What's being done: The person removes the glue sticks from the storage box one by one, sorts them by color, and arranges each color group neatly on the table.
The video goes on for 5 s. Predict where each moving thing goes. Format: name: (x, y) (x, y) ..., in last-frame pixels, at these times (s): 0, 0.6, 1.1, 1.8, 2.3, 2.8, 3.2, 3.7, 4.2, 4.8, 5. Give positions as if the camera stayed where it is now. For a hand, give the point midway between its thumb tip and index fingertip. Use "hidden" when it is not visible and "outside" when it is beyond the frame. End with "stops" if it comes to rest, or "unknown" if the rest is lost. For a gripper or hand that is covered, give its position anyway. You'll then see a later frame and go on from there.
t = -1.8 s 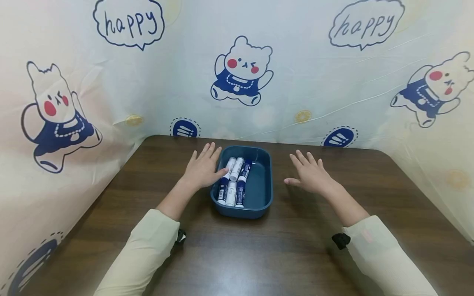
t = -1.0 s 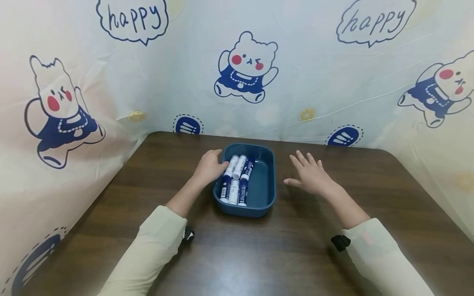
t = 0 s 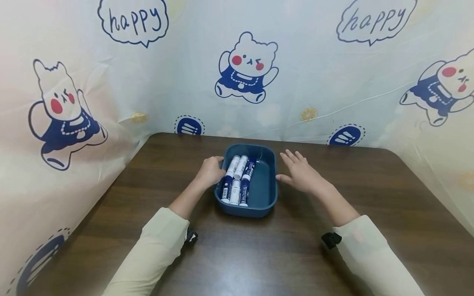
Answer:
blue glue stick: (250, 170) (250, 170) (250, 170) (250, 170) (251, 170) (252, 170) (252, 170) (251, 168) (250, 163) (260, 152) (266, 149)
right hand: (272, 165) (255, 155) (247, 155) (246, 164) (243, 171) (246, 167) (246, 167) (245, 162) (246, 156) (256, 148) (262, 146)

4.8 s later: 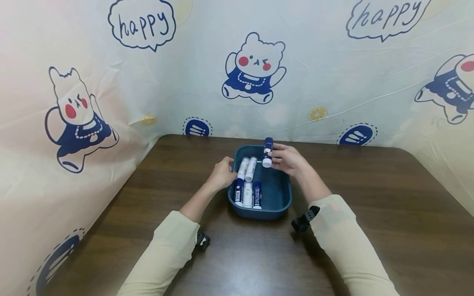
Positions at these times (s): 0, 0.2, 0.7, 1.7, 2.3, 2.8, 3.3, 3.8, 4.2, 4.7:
blue glue stick: (267, 153) (274, 150) (292, 146) (304, 164) (305, 169) stops
right hand: (264, 149) (270, 147) (288, 144) (300, 160) (301, 165) stops

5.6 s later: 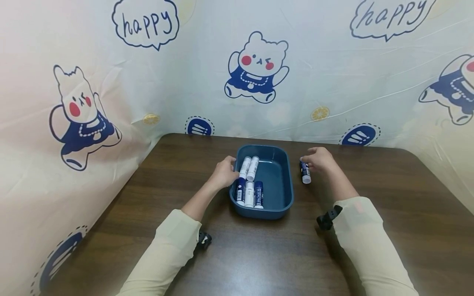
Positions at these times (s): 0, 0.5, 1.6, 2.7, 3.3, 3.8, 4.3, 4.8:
right hand: (299, 154) (288, 150) (257, 154) (249, 163) stops

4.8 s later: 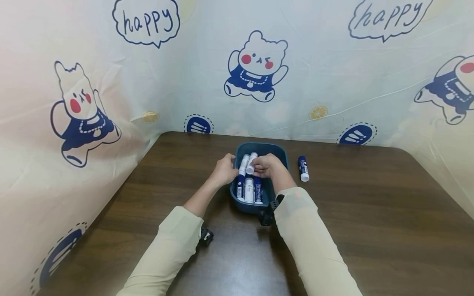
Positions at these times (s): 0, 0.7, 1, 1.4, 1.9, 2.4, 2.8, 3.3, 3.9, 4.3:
white glue stick: (252, 163) (255, 160) (256, 156) (260, 153) (270, 150) (283, 152) (292, 154) (301, 165) (308, 181) (310, 188)
right hand: (245, 163) (248, 161) (249, 158) (254, 154) (264, 149) (278, 151) (286, 154) (296, 165) (304, 180) (306, 187)

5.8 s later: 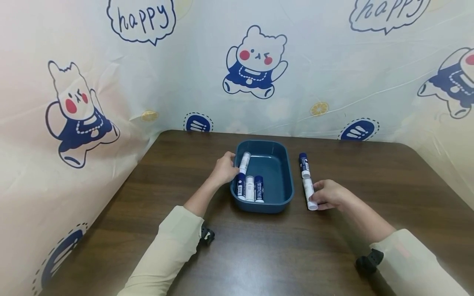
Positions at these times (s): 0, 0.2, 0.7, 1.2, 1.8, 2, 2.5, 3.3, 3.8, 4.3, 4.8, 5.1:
right hand: (305, 195) (305, 195) (304, 195) (305, 193) (307, 168) (302, 160) (285, 144) (255, 138) (250, 147) (245, 155) (240, 158) (238, 159)

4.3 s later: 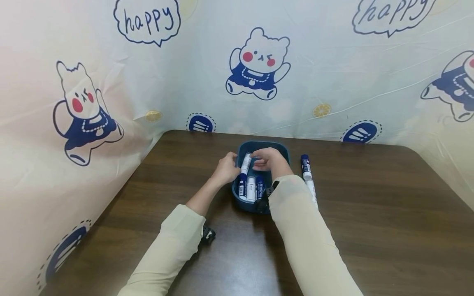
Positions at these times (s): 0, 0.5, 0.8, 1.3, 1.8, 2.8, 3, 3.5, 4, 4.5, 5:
white glue stick: (247, 164) (247, 164) (245, 164) (245, 164) (245, 163) (247, 157) (248, 153) (249, 145) (260, 144) (277, 151) (298, 158)
right hand: (247, 156) (242, 158) (240, 160) (242, 161) (241, 161) (242, 154) (242, 151) (244, 143) (254, 140) (272, 148) (294, 156)

